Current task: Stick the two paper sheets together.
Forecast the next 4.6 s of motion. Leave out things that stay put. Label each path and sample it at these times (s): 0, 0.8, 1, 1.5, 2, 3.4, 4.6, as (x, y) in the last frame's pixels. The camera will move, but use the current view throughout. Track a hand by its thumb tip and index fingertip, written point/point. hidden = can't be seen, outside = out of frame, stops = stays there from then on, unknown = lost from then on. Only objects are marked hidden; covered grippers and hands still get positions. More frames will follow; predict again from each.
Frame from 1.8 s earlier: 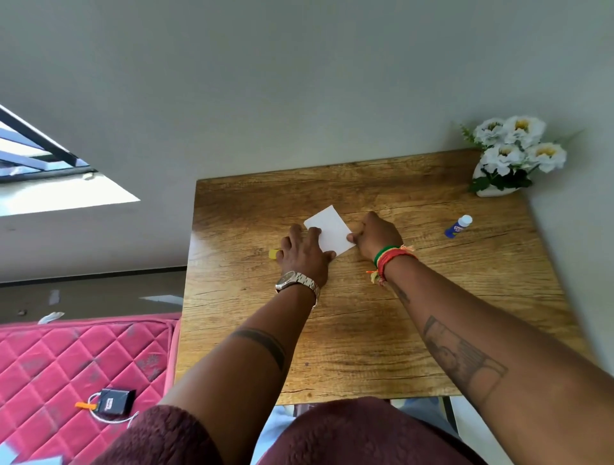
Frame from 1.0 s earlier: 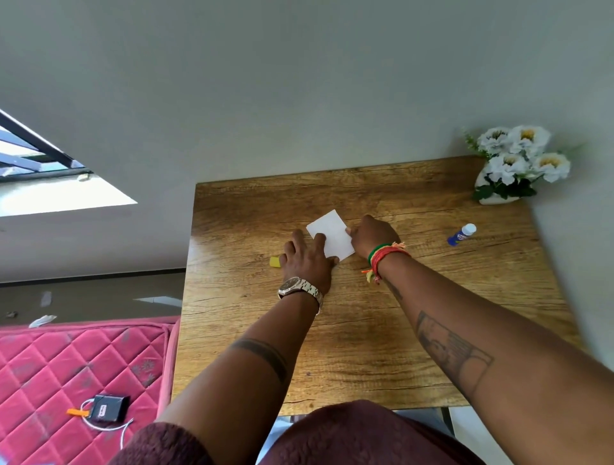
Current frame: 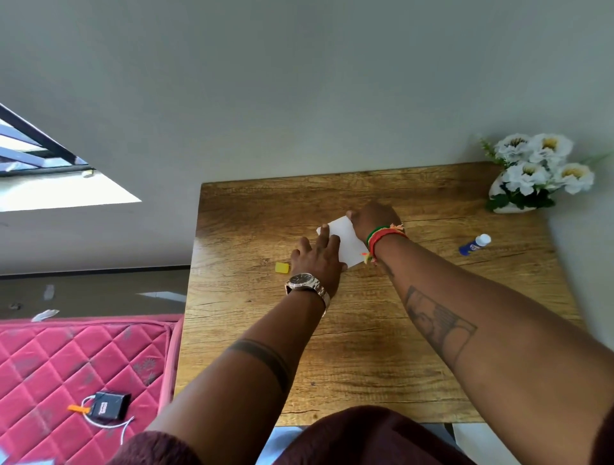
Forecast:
white paper sheets stuck together: (343, 242) (346, 241) (343, 241) (341, 240) (342, 239) (343, 241) (377, 218)
left hand: (341, 266)/(332, 243) (342, 264)/(332, 244) (342, 264)/(332, 243) (342, 265)/(331, 245) (342, 265)/(331, 246) (342, 271)/(333, 240) (281, 270)/(284, 261)
right hand: (349, 211)/(362, 226) (348, 221)/(356, 221) (343, 233)/(357, 221) (350, 232)/(368, 221) (346, 247)/(369, 229) (353, 277)/(350, 256) (307, 266)/(307, 259)

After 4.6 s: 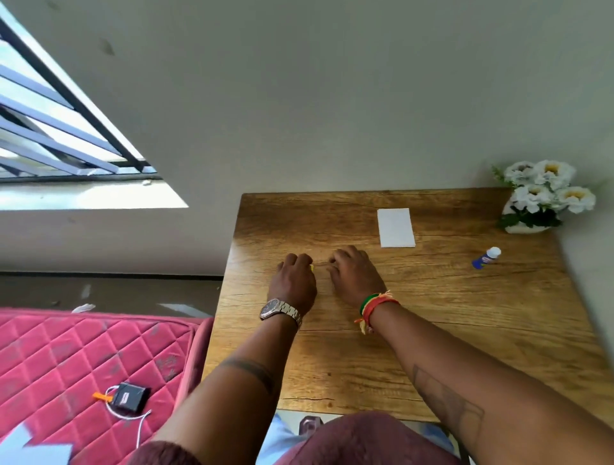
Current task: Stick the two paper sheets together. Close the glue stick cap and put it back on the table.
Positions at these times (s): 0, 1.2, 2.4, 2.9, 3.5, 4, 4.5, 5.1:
blue glue stick: (486, 257) (487, 258) (389, 185) (384, 169) (381, 170) (366, 185) (327, 224) (301, 240)
left hand: (307, 267)/(310, 260) (471, 253)/(472, 241) (396, 185)/(392, 173) (392, 172)/(385, 160) (387, 171)/(380, 160) (371, 188)/(363, 177) (332, 233)/(328, 220) (307, 244)/(303, 234)
right hand: (330, 266)/(331, 260) (489, 270)/(495, 256) (392, 203)/(381, 203) (379, 187)/(388, 190) (376, 189)/(376, 193) (359, 206)/(367, 211) (318, 246)/(312, 236) (303, 266)/(305, 245)

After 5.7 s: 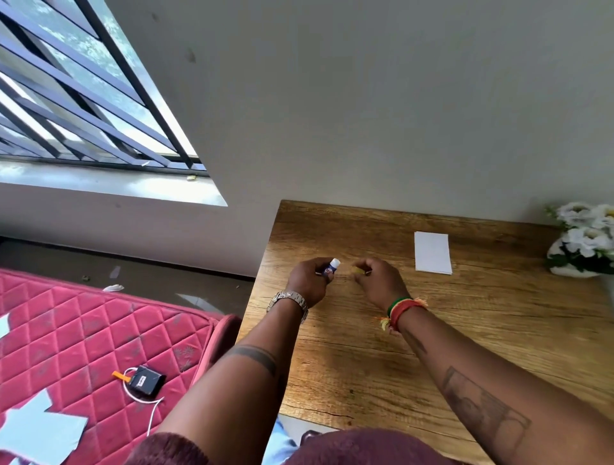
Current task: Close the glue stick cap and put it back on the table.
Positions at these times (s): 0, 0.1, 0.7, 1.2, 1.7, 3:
blue glue stick: (330, 269) (339, 270) (399, 265) (412, 266) (407, 272) (500, 265)
yellow glue stick cap: (356, 271) (366, 264) (415, 259) (420, 249) (415, 253) (511, 257)
left hand: (331, 274)/(334, 261) (339, 274)/(341, 262) (397, 270)/(404, 260) (410, 263)/(414, 262) (407, 267)/(414, 265) (443, 268)/(450, 266)
right hand: (353, 275)/(354, 264) (362, 268)/(367, 258) (421, 267)/(420, 253) (407, 274)/(422, 235) (392, 294)/(412, 242) (496, 270)/(499, 265)

